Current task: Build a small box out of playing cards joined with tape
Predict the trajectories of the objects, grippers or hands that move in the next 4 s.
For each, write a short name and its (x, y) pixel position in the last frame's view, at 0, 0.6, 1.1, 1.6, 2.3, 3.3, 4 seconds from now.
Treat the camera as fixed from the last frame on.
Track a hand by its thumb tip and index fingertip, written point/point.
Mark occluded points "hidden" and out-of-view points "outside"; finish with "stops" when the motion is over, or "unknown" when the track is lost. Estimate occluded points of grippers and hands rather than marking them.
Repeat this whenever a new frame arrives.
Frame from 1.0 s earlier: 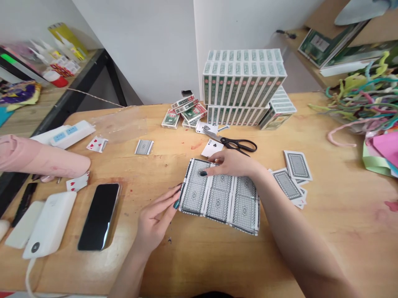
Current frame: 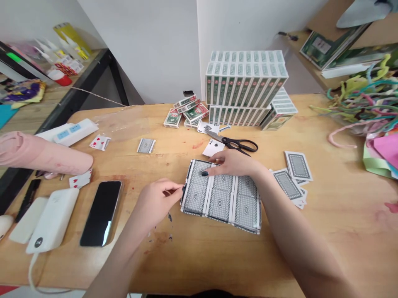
box made of playing cards: (221, 197) (220, 196) (221, 196) (222, 197) (222, 197) (221, 201) (224, 205)
left hand: (182, 190)/(184, 194) (183, 186)/(173, 191) (181, 192)/(174, 201) (178, 197)/(174, 205) (179, 202)/(173, 214) (192, 223)/(198, 196) (197, 230)/(200, 209)
right hand: (203, 173)/(208, 164) (204, 172)/(208, 163) (204, 172)/(208, 164) (204, 172)/(208, 163) (205, 174)/(209, 165) (234, 179)/(208, 163) (230, 183)/(207, 165)

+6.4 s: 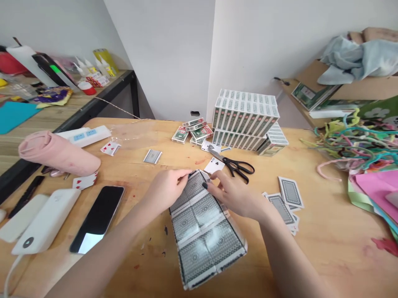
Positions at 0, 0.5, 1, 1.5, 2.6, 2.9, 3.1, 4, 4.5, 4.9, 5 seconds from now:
box made of playing cards: (204, 228) (206, 237) (207, 241) (207, 242) (208, 245) (208, 244) (208, 245) (208, 250) (206, 249) (208, 239) (209, 225)
left hand: (187, 175)/(195, 173) (204, 185)/(206, 191) (205, 188)/(205, 193) (203, 190)/(204, 194) (201, 194)/(202, 198) (201, 194)/(202, 200) (200, 195)/(203, 199) (207, 208)/(209, 196) (186, 190)/(186, 187) (191, 214)/(190, 204) (191, 206)/(185, 192)
right hand: (210, 186)/(210, 184) (215, 182)/(208, 187) (213, 188)/(211, 192) (218, 191)/(211, 190) (217, 192)/(212, 196) (223, 193)/(219, 196) (224, 193)/(220, 196) (212, 212)/(209, 195) (220, 200)/(220, 188) (220, 198)/(216, 198) (220, 188)/(216, 181)

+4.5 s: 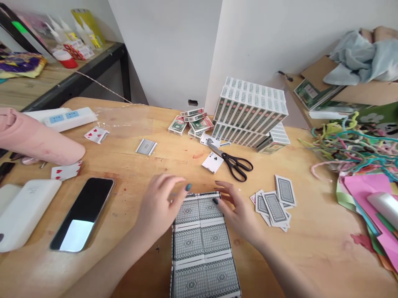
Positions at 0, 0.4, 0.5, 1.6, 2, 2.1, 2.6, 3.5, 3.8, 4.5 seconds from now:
box made of playing cards: (203, 247) (204, 237) (206, 224) (204, 186) (202, 185) (199, 184) (196, 183) (197, 182) (197, 181) (194, 173)
left hand: (183, 187)/(183, 184) (188, 212)/(186, 200) (189, 204)/(182, 188) (200, 208)/(204, 203) (203, 208)/(209, 204) (204, 208)/(209, 206) (204, 208)/(209, 209) (206, 211)/(209, 199) (208, 210)/(212, 197) (205, 189)/(215, 175)
right hand: (219, 197)/(218, 185) (218, 195)/(214, 194) (220, 185)/(215, 178) (230, 189)/(240, 171) (235, 189)/(239, 175) (235, 189)/(236, 176) (232, 191)/(237, 175) (230, 193)/(234, 172) (232, 191)/(236, 170) (221, 200)/(227, 173)

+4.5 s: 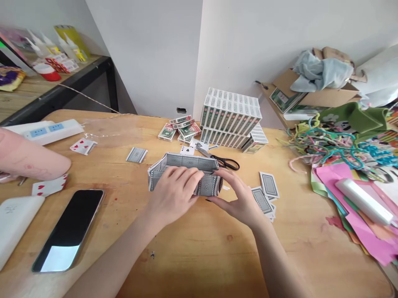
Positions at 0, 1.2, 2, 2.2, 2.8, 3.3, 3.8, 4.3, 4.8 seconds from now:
left hand: (196, 189)/(204, 175) (192, 205)/(200, 180) (154, 197)/(178, 189) (157, 197)/(177, 190) (153, 194)/(165, 202) (155, 194)/(164, 202) (156, 193)/(161, 204) (159, 193)/(167, 199) (164, 195)/(170, 202)
right hand: (211, 197)/(214, 172) (207, 185)/(212, 184) (205, 185)/(209, 184) (205, 184)/(209, 183) (205, 182)/(209, 185) (194, 191)/(197, 190) (188, 191)/(196, 195) (191, 192)/(192, 193) (178, 200)/(182, 201)

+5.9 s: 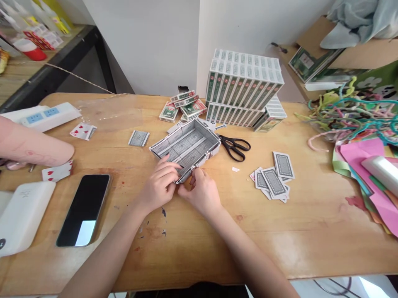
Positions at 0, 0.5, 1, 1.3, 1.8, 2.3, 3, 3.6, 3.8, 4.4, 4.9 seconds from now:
box made of playing cards: (186, 149) (186, 149) (186, 148) (186, 148) (188, 152) (200, 156) (198, 153) (194, 148) (193, 147) stops
left hand: (171, 179)/(177, 188) (171, 180)/(177, 188) (171, 180)/(177, 187) (171, 179)/(177, 187) (168, 177)/(170, 186) (177, 174)/(180, 187) (180, 173)/(174, 186) (180, 170)/(177, 181) (179, 167)/(176, 178) stops
right hand: (184, 185)/(189, 181) (187, 184)/(193, 186) (188, 184)/(191, 187) (188, 184)/(192, 187) (206, 168)/(208, 172) (211, 187)/(214, 176) (201, 185)/(205, 169) (197, 182)/(201, 170) (196, 180)/(201, 166) (197, 179)/(202, 169) (197, 177)/(203, 162)

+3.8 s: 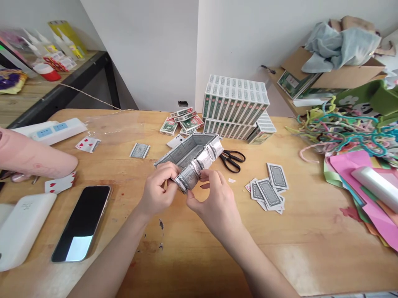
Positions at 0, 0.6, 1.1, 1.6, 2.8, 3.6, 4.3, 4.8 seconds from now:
box made of playing cards: (191, 160) (192, 159) (192, 158) (194, 158) (203, 165) (201, 164) (201, 164) (208, 160)
left hand: (178, 179)/(175, 189) (179, 180)/(177, 189) (178, 178)/(175, 188) (180, 178)/(176, 189) (204, 198)/(208, 179) (207, 202)/(200, 180) (191, 196)/(195, 190) (192, 189)/(196, 185)
right hand: (194, 191)/(198, 178) (194, 190)/(199, 180) (195, 188)/(200, 174) (196, 189)/(199, 182) (217, 171)/(201, 171) (213, 171)/(203, 169) (213, 171)/(205, 167) (216, 169)/(211, 162)

